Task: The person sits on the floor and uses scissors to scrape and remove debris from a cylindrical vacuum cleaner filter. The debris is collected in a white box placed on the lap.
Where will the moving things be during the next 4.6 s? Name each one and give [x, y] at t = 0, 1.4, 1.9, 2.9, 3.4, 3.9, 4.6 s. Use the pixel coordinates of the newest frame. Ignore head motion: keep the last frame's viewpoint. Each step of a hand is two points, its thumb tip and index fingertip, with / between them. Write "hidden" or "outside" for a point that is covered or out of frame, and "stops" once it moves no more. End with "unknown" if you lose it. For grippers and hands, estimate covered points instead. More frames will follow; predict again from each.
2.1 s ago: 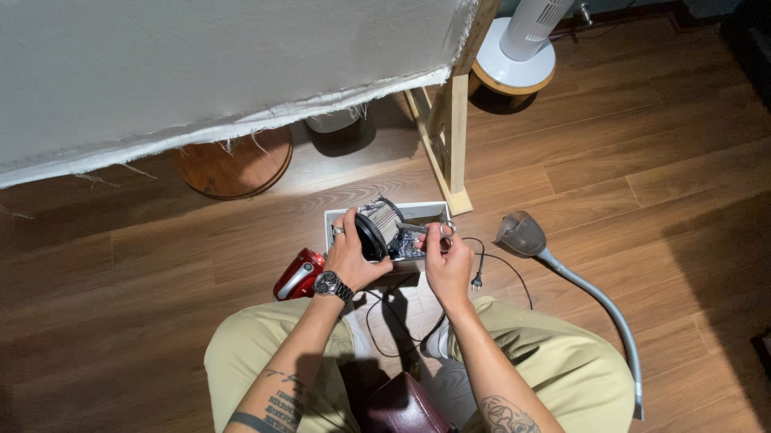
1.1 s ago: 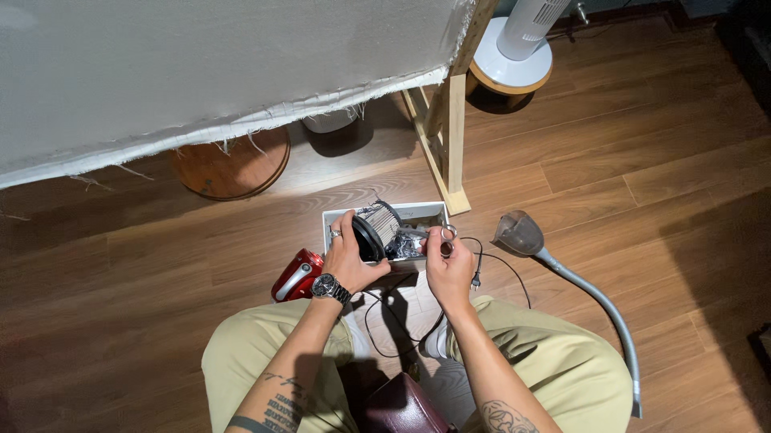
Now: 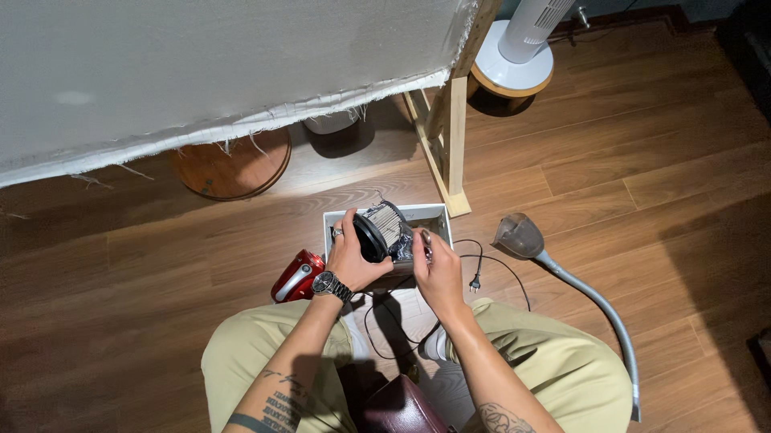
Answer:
metal scissors: [419, 237] [428, 232] [420, 237] [424, 237] [421, 237] [419, 237] [431, 227]
right hand: [415, 238]/[412, 234] [434, 229]/[424, 230] [423, 235]/[414, 236] [431, 233]/[421, 235] [426, 232]/[418, 234] [424, 231]/[415, 235] [438, 223]/[429, 225]

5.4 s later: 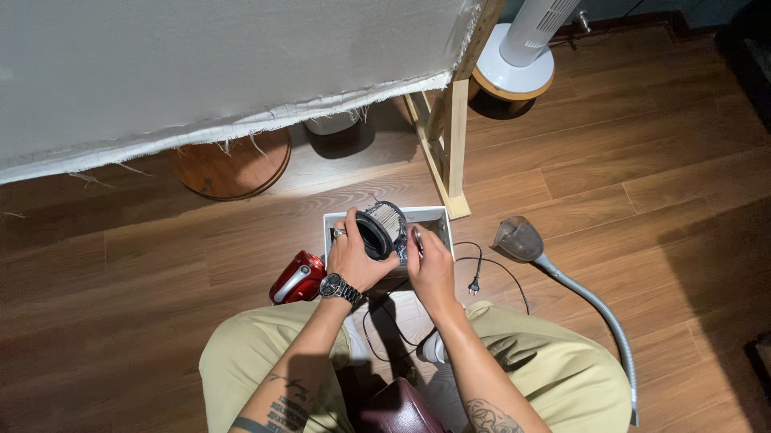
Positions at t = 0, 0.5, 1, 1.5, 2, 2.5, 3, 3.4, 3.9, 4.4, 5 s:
metal scissors: [416, 237] [420, 237] [418, 237] [438, 227] [415, 223] [428, 225] [416, 232] [422, 234] [421, 234] [416, 235] [425, 228]
left hand: [395, 257]/[355, 208] [395, 258]/[355, 208] [393, 259]/[352, 209] [392, 258]/[352, 208] [394, 260]/[356, 205] [391, 262]/[350, 210] [393, 261]/[350, 212] [392, 260]/[348, 212] [388, 248]/[341, 216] [378, 241]/[338, 225] [368, 231]/[345, 230]
right hand: [411, 235]/[408, 228] [415, 233]/[411, 228] [412, 236]/[407, 233] [434, 222]/[424, 227] [394, 231]/[397, 228] [419, 231]/[421, 244] [403, 232]/[402, 225] [409, 237]/[411, 227] [414, 242]/[416, 239] [409, 243]/[411, 241] [410, 232]/[408, 229]

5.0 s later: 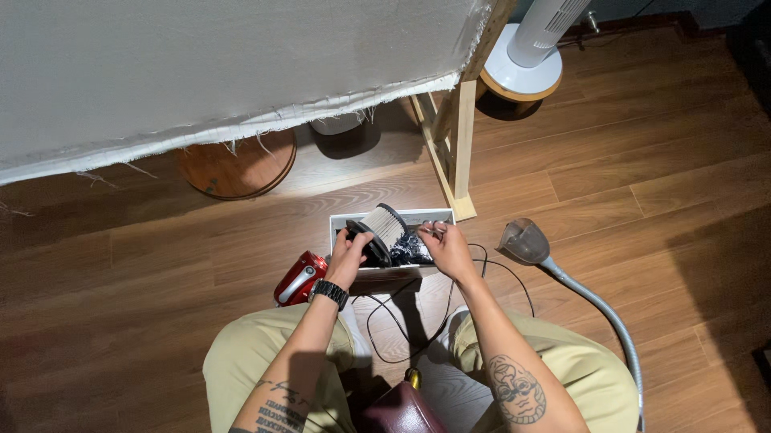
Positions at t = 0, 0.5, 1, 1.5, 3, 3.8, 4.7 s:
metal scissors: [431, 230] [424, 235] [427, 240] [422, 243] [428, 226] stops
left hand: [374, 232]/[351, 231] [369, 226]/[346, 227] [362, 223]/[348, 225] [369, 223]/[347, 235] [384, 253]/[352, 216] stops
right hand: [416, 234]/[415, 230] [401, 240]/[406, 239] [412, 245]/[412, 237] [419, 252]/[417, 239] [427, 228]/[419, 236] stops

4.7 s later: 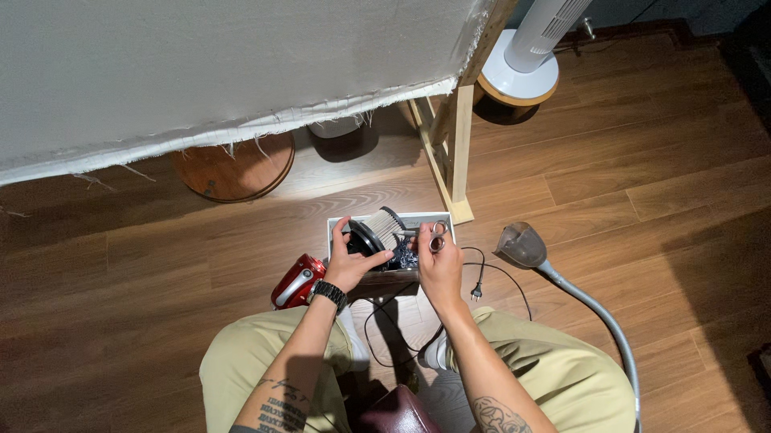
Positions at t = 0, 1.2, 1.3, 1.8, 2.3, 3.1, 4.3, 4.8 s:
right hand: [425, 227]/[420, 235] [426, 228]/[425, 233] [421, 229]/[421, 233] [413, 238]/[414, 236] [409, 242]/[408, 241] [411, 236]/[409, 240] [417, 236]/[414, 240] [418, 234]/[415, 238]

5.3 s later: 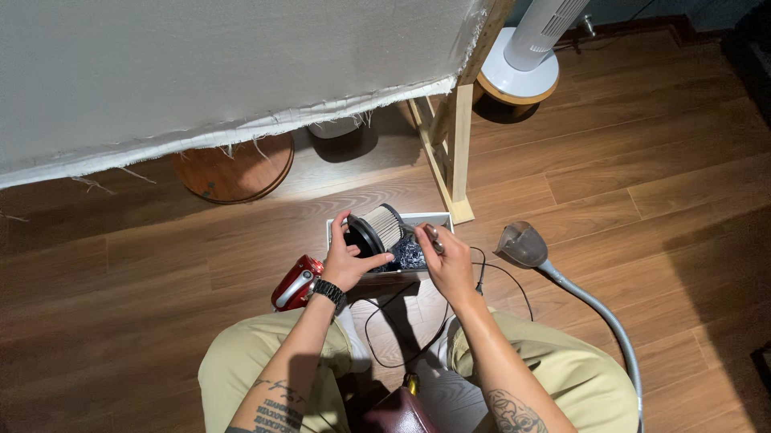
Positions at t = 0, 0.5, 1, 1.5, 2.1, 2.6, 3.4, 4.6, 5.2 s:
metal scissors: [425, 233] [421, 238] [421, 236] [422, 236] [426, 232] [432, 232] [437, 226] [449, 262] [412, 265]
right hand: [417, 233]/[415, 235] [414, 236]/[412, 235] [414, 236]/[412, 237] [417, 232]/[414, 234] [428, 225]/[423, 232] [426, 227]/[421, 233] [454, 216]/[437, 221] [443, 271]/[437, 266] [414, 294]/[427, 285]

